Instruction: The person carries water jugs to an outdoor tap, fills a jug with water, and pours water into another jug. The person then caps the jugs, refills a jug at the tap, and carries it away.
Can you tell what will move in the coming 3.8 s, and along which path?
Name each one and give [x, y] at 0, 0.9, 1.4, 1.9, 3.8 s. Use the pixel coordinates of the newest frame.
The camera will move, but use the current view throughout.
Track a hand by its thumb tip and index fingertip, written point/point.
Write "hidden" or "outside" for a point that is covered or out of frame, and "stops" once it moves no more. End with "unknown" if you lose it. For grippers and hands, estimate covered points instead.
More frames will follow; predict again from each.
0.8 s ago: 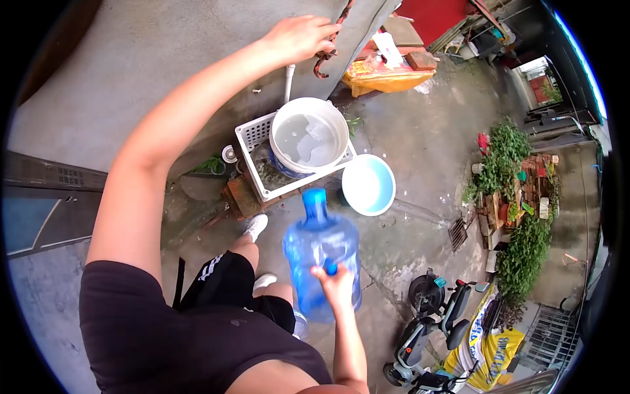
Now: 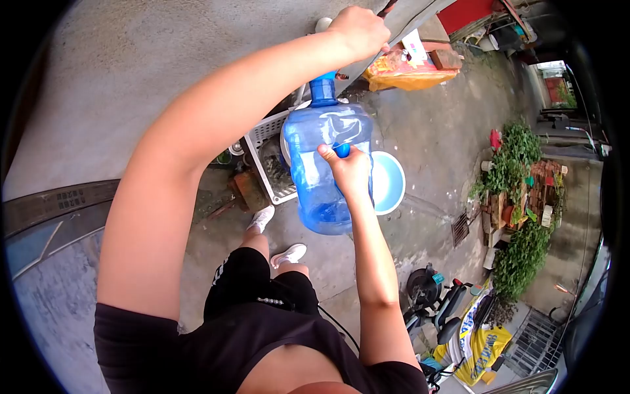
blue water jug with blue cap: [328, 163] [367, 215] [389, 335] [344, 385] outside
metal tap handle: hidden [345, 38] [354, 58] [354, 58] hidden
left hand: [381, 50]/[369, 38] [347, 47]/[339, 25] [310, 148]/[301, 129] [384, 284]/[385, 279] outside
right hand: [317, 148]/[338, 162] [361, 218]/[369, 229] [374, 344]/[373, 347] [343, 384]/[337, 386] outside

